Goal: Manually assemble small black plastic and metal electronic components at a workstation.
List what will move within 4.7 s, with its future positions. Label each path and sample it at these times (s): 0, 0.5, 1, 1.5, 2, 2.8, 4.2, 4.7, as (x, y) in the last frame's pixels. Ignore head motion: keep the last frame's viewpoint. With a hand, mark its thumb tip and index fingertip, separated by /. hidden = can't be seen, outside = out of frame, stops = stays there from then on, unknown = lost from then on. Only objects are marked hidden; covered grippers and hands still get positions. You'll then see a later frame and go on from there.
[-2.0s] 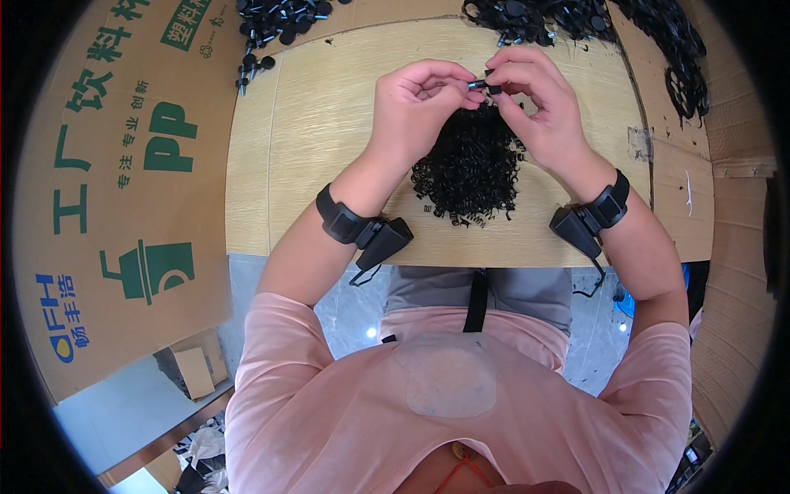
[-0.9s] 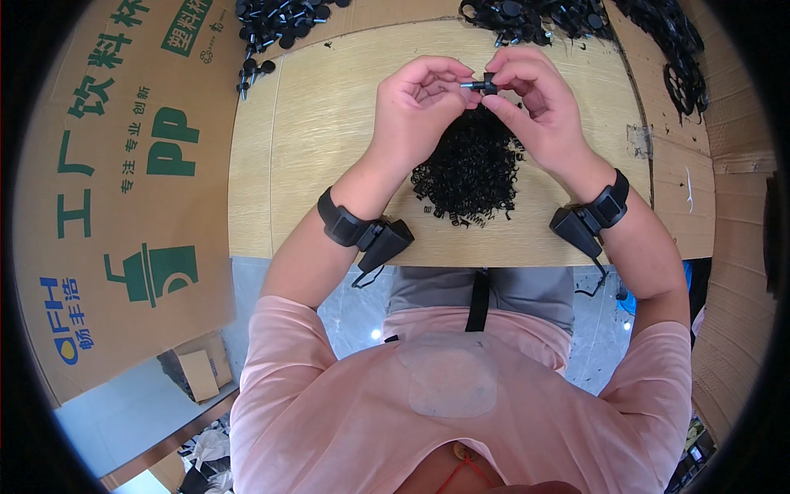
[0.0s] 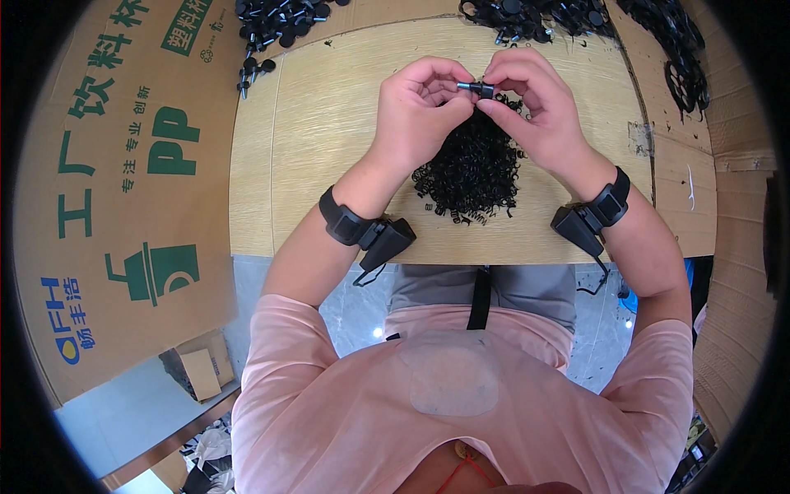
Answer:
black knob with threaded metal stud: (480, 89) (496, 79) (491, 76) (483, 84) (482, 84) (483, 82) (481, 97) (481, 98)
left hand: (469, 95)/(470, 76) (457, 87)/(458, 75) (461, 81)/(468, 67) (464, 82)/(470, 74) (462, 82)/(468, 72) (471, 95)/(470, 74) (464, 83)/(456, 56) (465, 86)/(458, 61)
right hand: (489, 103)/(490, 78) (500, 94)/(501, 64) (500, 96)/(501, 77) (496, 102)/(490, 96) (487, 100)/(486, 70) (491, 96)/(488, 72) (494, 90)/(482, 87) (486, 86)/(479, 86)

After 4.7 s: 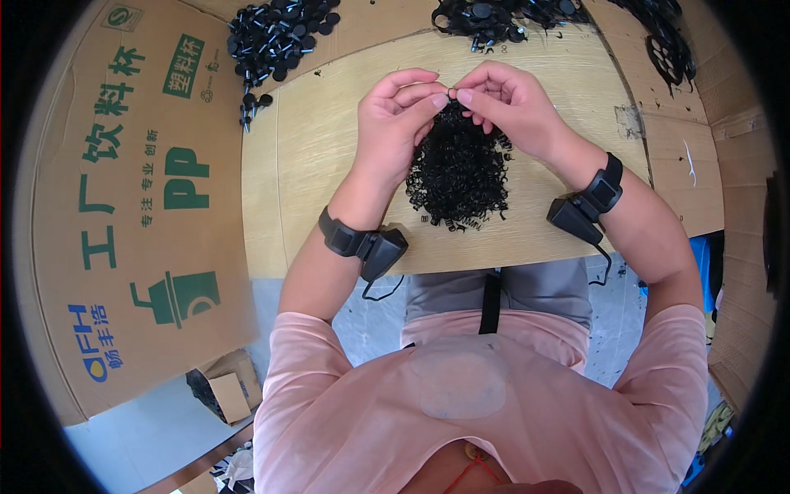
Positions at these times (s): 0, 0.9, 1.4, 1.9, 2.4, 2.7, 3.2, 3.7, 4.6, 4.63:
black knob with threaded metal stud: (460, 107) (472, 83) (459, 96) (461, 96) (459, 107) (468, 89) (456, 93) (458, 87) (446, 107) (447, 105)
thin black plastic strip: hidden hidden hidden hidden (443, 89) (443, 85) (442, 103) (449, 115) (426, 91) (428, 92)
left hand: (443, 99)/(434, 76) (454, 117)/(455, 99) (454, 105)/(439, 72) (444, 105)/(440, 80) (435, 91)/(441, 80) (424, 89)/(435, 82) (431, 106)/(441, 71) (442, 123)/(460, 98) (426, 97)/(423, 68) (427, 100)/(425, 70)
right hand: (462, 96)/(458, 96) (480, 65)/(475, 78) (469, 85)/(457, 87) (469, 87)/(462, 86) (465, 96)/(459, 95) (475, 82)/(467, 81) (466, 87)/(459, 80) (468, 82)/(459, 77) (457, 104)/(447, 101) (457, 101)/(447, 101)

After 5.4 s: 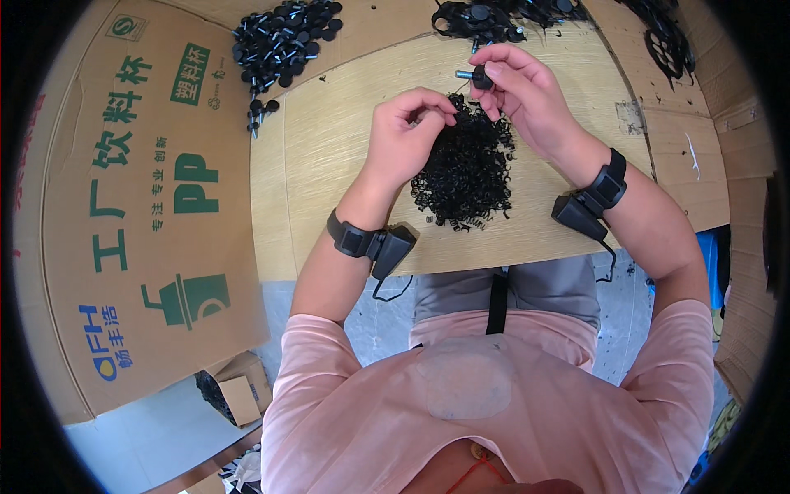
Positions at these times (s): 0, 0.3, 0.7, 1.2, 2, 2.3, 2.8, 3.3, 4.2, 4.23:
black knob with threaded metal stud: (476, 77) (479, 67) (448, 142) (462, 88) (467, 101) (465, 90) (451, 123) (470, 93) (463, 104) (461, 108)
thin black plastic strip: (458, 91) (461, 91) (423, 92) (433, 102) (449, 119) (459, 106) (429, 92) (463, 106) (450, 90) (449, 89)
left hand: (440, 113)/(452, 107) (447, 115)/(446, 106) (415, 87)/(402, 80) (473, 135)/(468, 109) (448, 113)/(436, 65) (457, 112)/(415, 49) (429, 95)/(371, 51) (452, 106)/(419, 49) (444, 105)/(423, 53) (444, 103)/(419, 51)
right hand: (492, 65)/(472, 62) (494, 59)/(483, 55) (457, 136)/(456, 130) (471, 88)/(471, 78) (468, 101)/(465, 94) (478, 85)/(477, 79) (457, 111)/(458, 110) (478, 81)/(477, 80) (474, 89)/(476, 93) (471, 94)/(473, 98)

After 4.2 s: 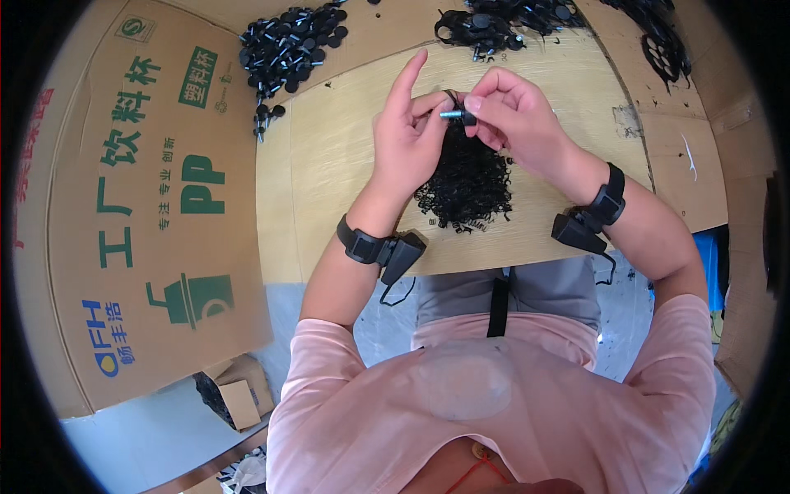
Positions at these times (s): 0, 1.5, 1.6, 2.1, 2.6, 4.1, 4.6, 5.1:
black knob with threaded metal stud: (462, 115) (462, 110) (456, 133) (484, 82) (474, 94) (461, 107) hidden hidden
thin black plastic strip: (451, 96) (454, 98) (428, 83) (412, 96) (397, 109) hidden hidden hidden
left hand: (446, 110)/(422, 60) (455, 107)/(429, 59) (435, 94)/(405, 54) (429, 100)/(438, 87) (415, 110)/(417, 99) (440, 117)/(440, 102) (450, 145)/(438, 154) (355, 82)/(348, 71)
right hand: (471, 101)/(473, 105) (473, 95)/(478, 98) (464, 117)/(470, 117) (494, 68)/(492, 71) (479, 82)/(480, 83) (474, 95)/(475, 95) (473, 103)/(473, 99) (472, 101)/(474, 103)

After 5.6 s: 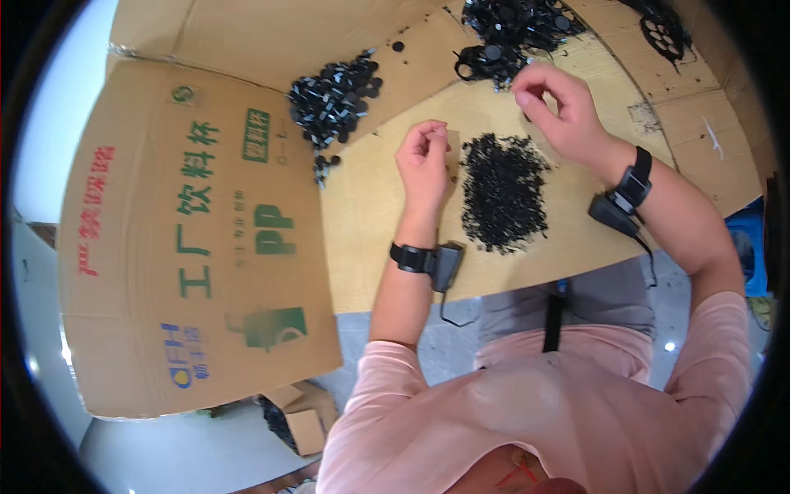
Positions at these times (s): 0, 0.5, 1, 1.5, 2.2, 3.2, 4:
black knob with threaded metal stud: (538, 106) (538, 106) (543, 104) (496, 131) (490, 125) (499, 135) (495, 131)
left hand: (444, 129)/(445, 126) (453, 126)/(455, 122) (472, 135)/(471, 127) (509, 155)/(492, 124) (496, 145)/(486, 122) (506, 157)/(495, 134) (496, 146)/(492, 122)
right hand: (522, 98)/(521, 96) (550, 85)/(539, 84) (550, 95)/(547, 91) (515, 113)/(509, 109) (514, 129)/(510, 122) (514, 131)/(504, 124) (509, 132)/(501, 123)

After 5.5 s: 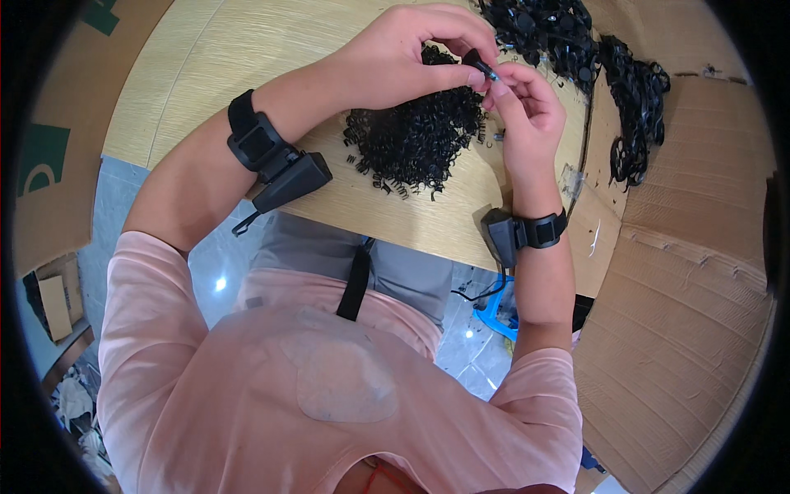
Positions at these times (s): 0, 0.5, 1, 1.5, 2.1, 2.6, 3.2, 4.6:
black knob with threaded metal stud: (479, 64) (478, 69) (477, 72) (480, 65) (485, 66) (478, 65) (470, 70) (461, 90)
left hand: (473, 80)/(496, 62) (472, 86)/(497, 70) (474, 85)/(500, 73) (475, 76)/(493, 59) (474, 81)/(487, 51) (458, 73)/(473, 50) (450, 62)/(460, 55) (447, 57)/(462, 50)
right hand: (494, 84)/(491, 67) (495, 84)/(492, 69) (494, 85)/(491, 69) (493, 86)/(492, 64) (471, 93)/(491, 52) (481, 87)/(484, 56) (472, 92)/(479, 60) (473, 100)/(469, 77)

